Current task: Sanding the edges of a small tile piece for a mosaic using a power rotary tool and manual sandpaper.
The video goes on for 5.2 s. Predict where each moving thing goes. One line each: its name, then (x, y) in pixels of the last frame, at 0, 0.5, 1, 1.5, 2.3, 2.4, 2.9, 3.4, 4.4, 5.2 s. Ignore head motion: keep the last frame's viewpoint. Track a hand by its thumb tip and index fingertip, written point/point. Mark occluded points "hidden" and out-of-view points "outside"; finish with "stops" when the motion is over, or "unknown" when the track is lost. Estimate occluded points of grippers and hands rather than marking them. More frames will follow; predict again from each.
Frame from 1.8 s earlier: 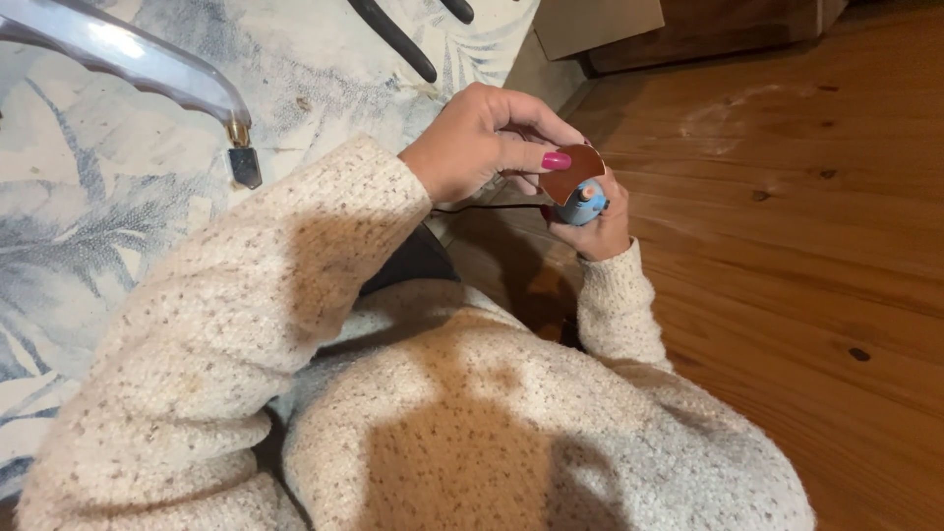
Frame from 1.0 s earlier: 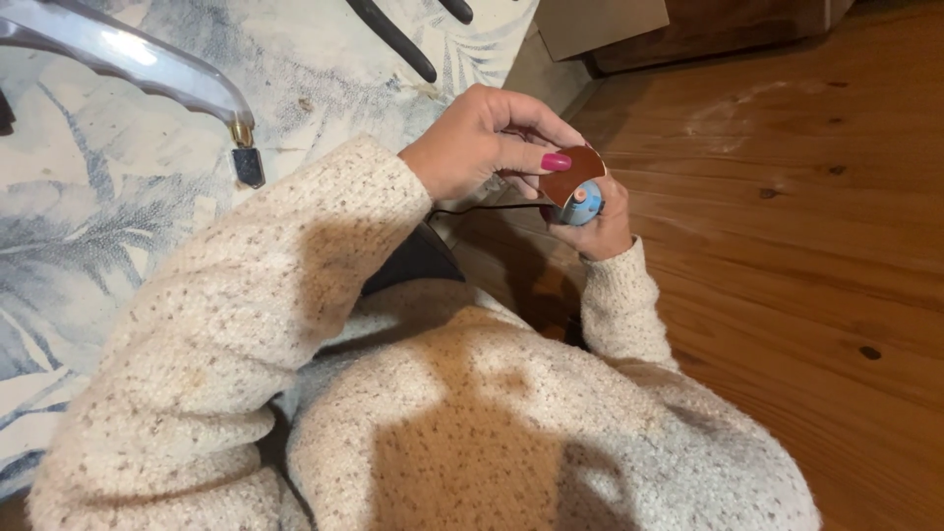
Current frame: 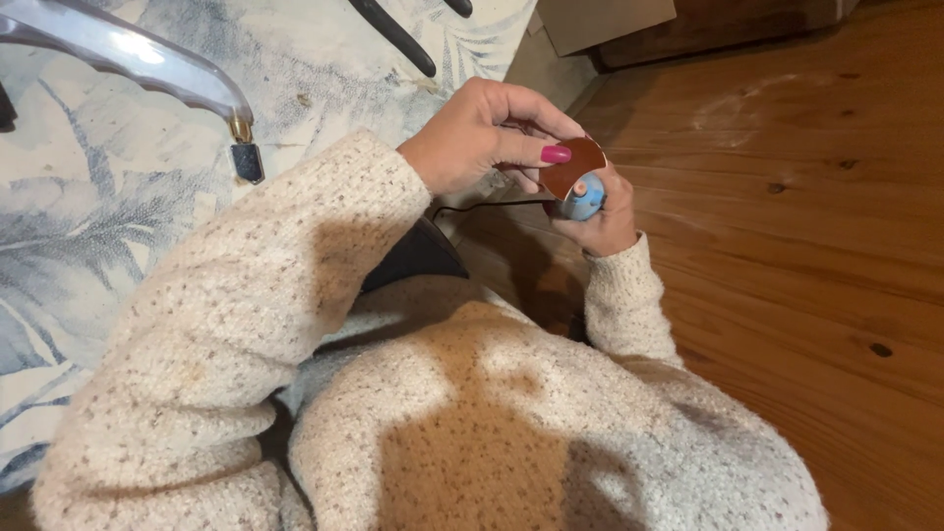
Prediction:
blue corded rotary tool: (581, 198) (580, 198) (581, 197) (576, 200) (583, 195) (584, 193) (588, 188) (595, 185) stops
right hand: (554, 216)/(572, 170) (554, 216)/(568, 166) (551, 211)/(571, 162) (552, 220)/(565, 173) (554, 208)/(573, 154) (556, 207)/(577, 156) (557, 201)/(581, 164) (566, 197)/(590, 164) stops

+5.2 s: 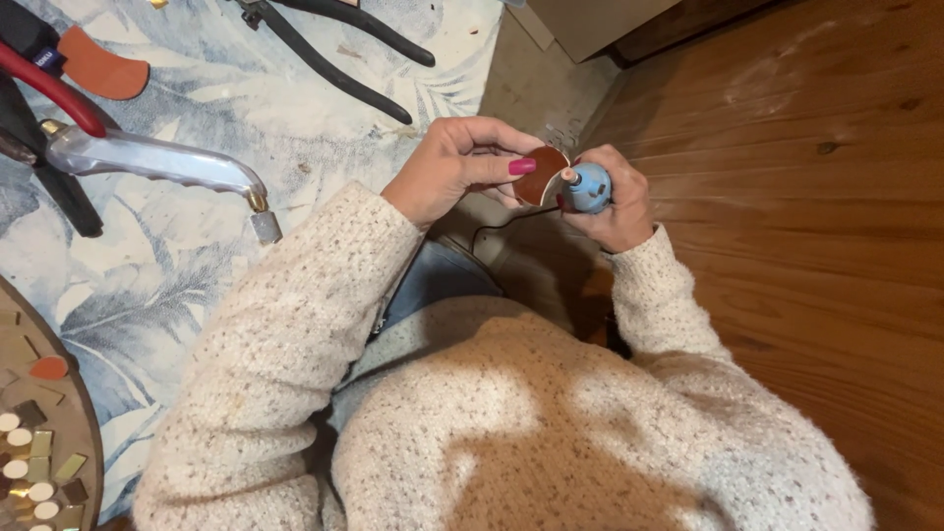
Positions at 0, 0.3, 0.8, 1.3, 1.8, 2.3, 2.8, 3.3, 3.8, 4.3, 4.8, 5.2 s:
right hand: (562, 202)/(577, 168) (562, 203)/(577, 167) (565, 193)/(590, 159) (562, 203)/(578, 169) (562, 204)/(577, 167) (562, 202)/(580, 167) (560, 205)/(576, 168) (560, 206)/(575, 169) (555, 213)/(568, 173) (555, 213)/(570, 172) (558, 222)/(562, 178) (565, 211)/(578, 169)

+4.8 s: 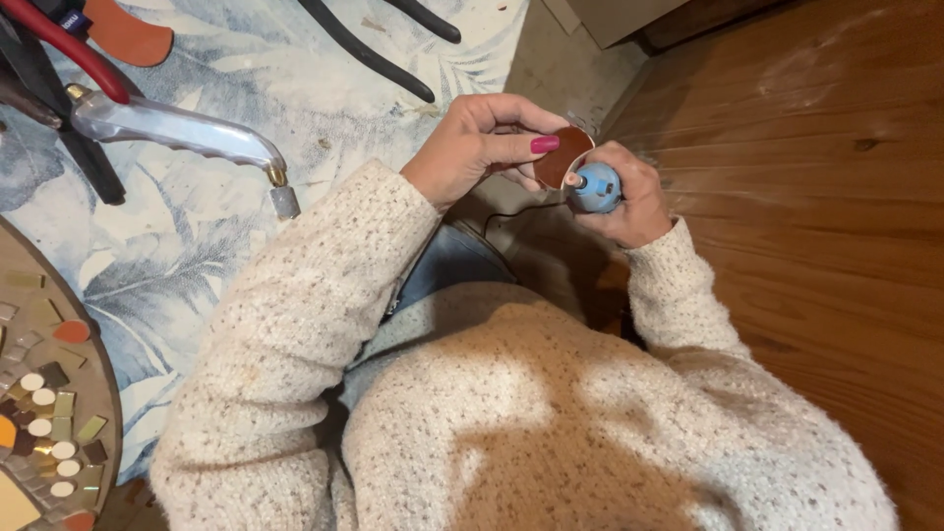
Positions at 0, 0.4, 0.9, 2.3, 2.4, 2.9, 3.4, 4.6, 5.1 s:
small reddish-brown curved tile piece: (562, 156) (560, 142) (560, 144) (555, 170) (554, 169) (546, 172) (544, 173) (547, 159) (551, 163)
blue corded rotary tool: (596, 187) (612, 179) (622, 165) (608, 185) (606, 187) (609, 186) (605, 189) (612, 188) (602, 192)
left hand: (543, 147)/(558, 129) (541, 142)/(549, 122) (539, 147)/(539, 129) (534, 162)/(543, 141) (534, 162)/(543, 140) (534, 164)/(541, 151) (529, 163)/(541, 150) (532, 167)/(541, 143) (530, 160)/(547, 137)
right hand: (577, 212)/(583, 166) (584, 201)/(600, 158) (584, 188)/(606, 151) (570, 200)/(588, 155) (569, 201)/(586, 156) (572, 199)/(591, 157) (568, 204)/(582, 151) (578, 211)/(596, 170) (574, 214)/(580, 164)

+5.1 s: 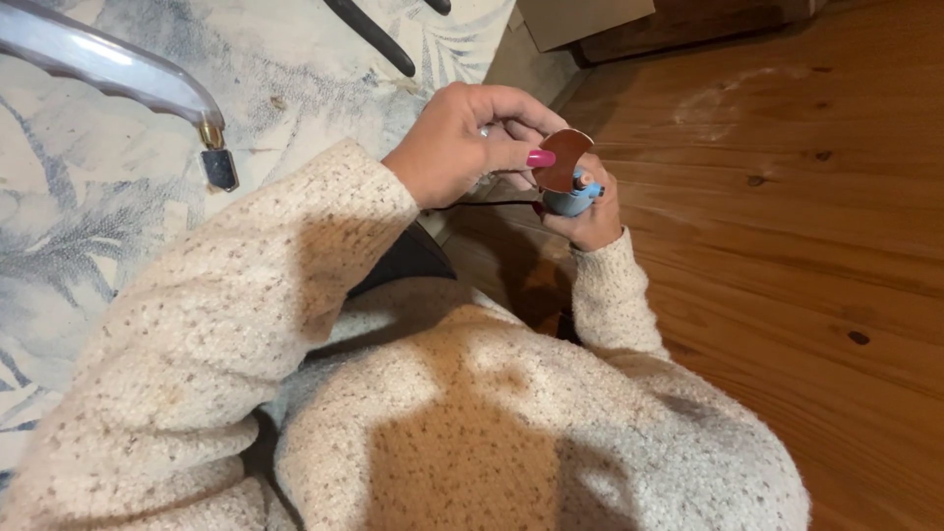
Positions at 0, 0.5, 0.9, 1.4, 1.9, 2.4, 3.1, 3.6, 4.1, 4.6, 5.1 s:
blue corded rotary tool: (574, 196) (572, 198) (573, 199) (571, 201) (571, 201) (570, 201) (569, 200) (570, 199) (584, 186) (592, 173) (597, 155)
left hand: (539, 154)/(560, 132) (539, 154)/(561, 135) (539, 152)/(561, 133) (537, 155)/(559, 135) (533, 159)/(557, 137) (535, 157)/(555, 138) (535, 160)/(558, 140) (534, 162)/(555, 144) (530, 161)/(551, 145) (532, 153)/(534, 135) (536, 155)/(539, 133)
right hand: (542, 214)/(558, 165) (541, 216)/(555, 163) (541, 217)/(556, 162) (543, 219)/(555, 164) (540, 218)/(554, 160) (539, 220)/(553, 165) (540, 219)/(551, 164) (538, 216)/(547, 164) (546, 200)/(574, 160) (553, 190)/(579, 156) (550, 185)/(579, 144)

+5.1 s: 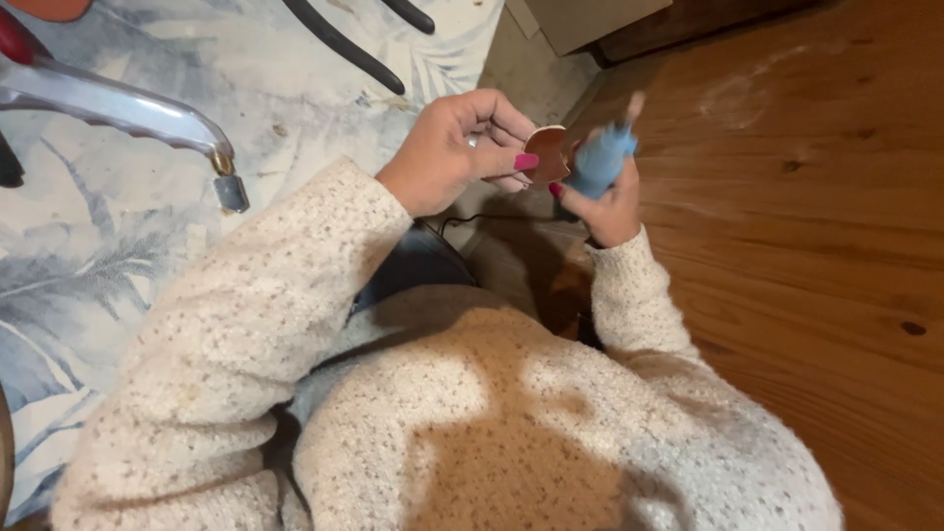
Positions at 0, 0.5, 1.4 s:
small reddish-brown curved tile piece: (547, 155) (551, 178) (353, 329)
blue corded rotary tool: (602, 158) (578, 170) (613, 79)
left hand: (525, 163)/(527, 143) (530, 182)/(528, 166) (327, 353)/(302, 338)
right hand: (557, 190)/(583, 148) (600, 207)/(596, 97) (613, 165)/outside

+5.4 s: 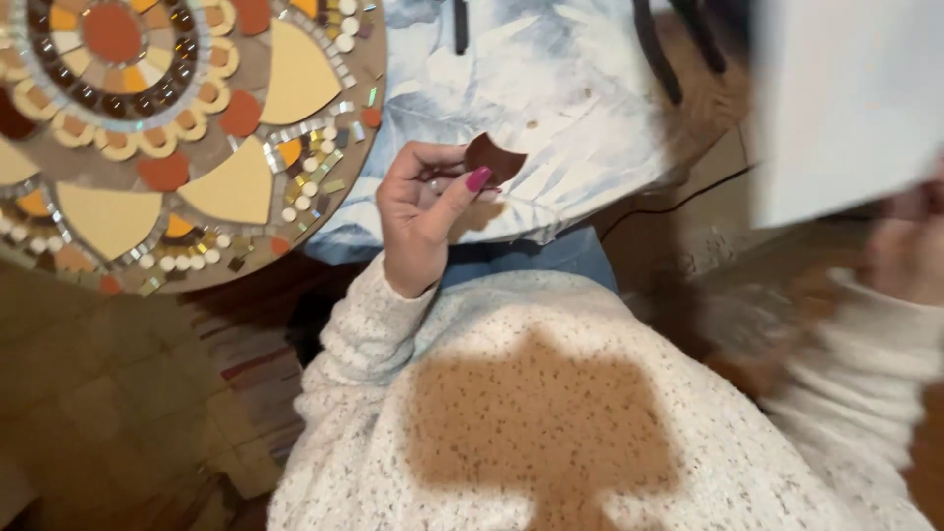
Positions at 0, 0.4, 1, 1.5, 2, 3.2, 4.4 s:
small reddish-brown curved tile piece: (494, 159) (497, 165) (551, 184) (498, 126) (580, 160) (479, 99) hidden
whitish sandpaper sheet: (853, 96) (629, 66) (559, 79) (541, 78) (540, 94) (552, 44) (512, 11)
left hand: (473, 171)/(461, 152) (484, 188)/(475, 142) (536, 196)/(526, 177) (528, 267)/(518, 208) (534, 264)/(520, 199) (530, 265)/(532, 197) (494, 227)/(491, 161)
right hand: (937, 146)/(929, 133) (685, 145)/(720, 107) (553, 189)/(548, 195) (502, 127)/(509, 113) (584, 158)/(603, 159) (473, 102)/(493, 88) (603, 107)/(633, 83)

